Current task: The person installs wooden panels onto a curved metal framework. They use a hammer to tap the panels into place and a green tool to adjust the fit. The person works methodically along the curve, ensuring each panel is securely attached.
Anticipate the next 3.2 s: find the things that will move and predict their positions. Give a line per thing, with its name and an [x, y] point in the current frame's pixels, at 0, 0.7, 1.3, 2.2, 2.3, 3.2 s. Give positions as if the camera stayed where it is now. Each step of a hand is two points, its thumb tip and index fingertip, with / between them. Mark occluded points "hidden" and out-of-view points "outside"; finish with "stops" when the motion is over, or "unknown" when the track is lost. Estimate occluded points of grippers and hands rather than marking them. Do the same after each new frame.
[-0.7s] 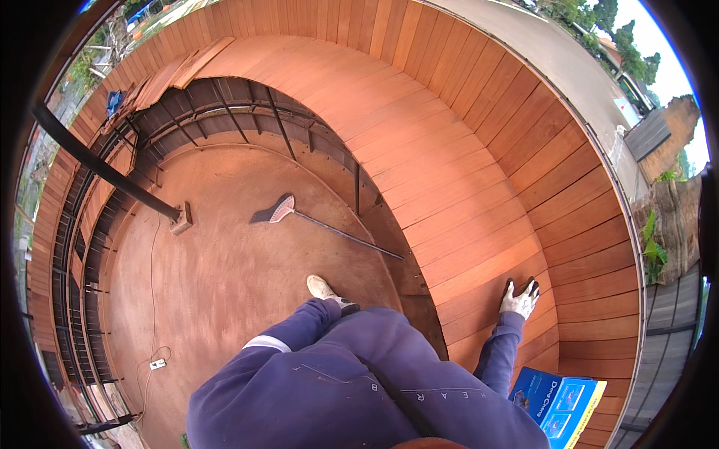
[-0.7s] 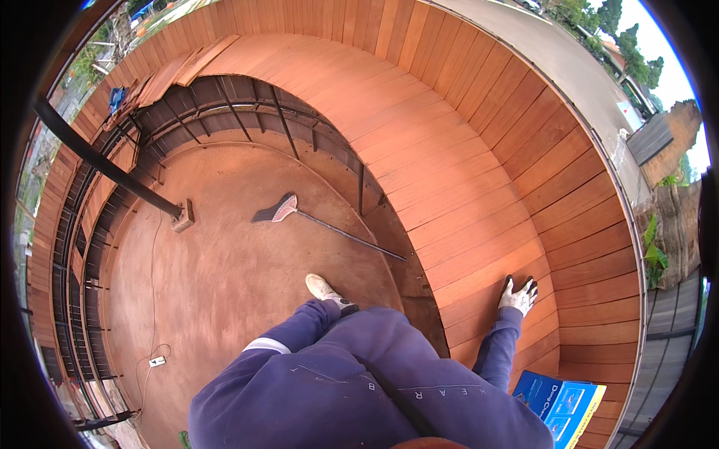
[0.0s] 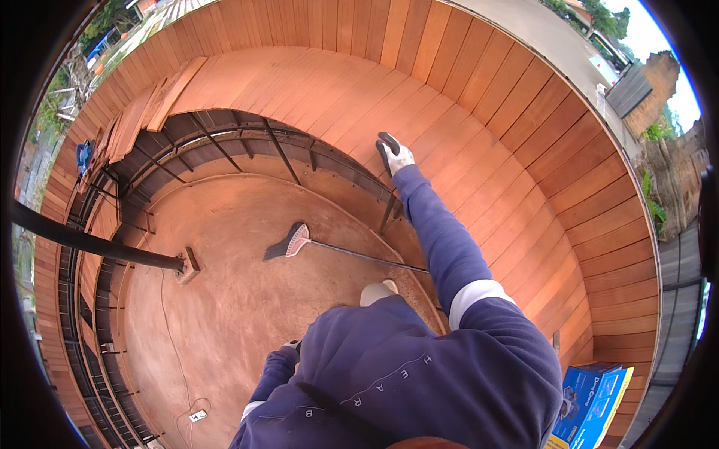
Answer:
left hand: [307, 343]/[307, 340] [289, 308]/[288, 310] [354, 363]/[355, 366] [372, 377]/[377, 376] [372, 386]/[376, 381] [365, 413]/[372, 409]
right hand: [385, 145]/[395, 136] [315, 112]/[330, 99] [287, 82]/[296, 76] [291, 280]/[297, 277] [285, 296]/[290, 293] [263, 391]/[263, 386]

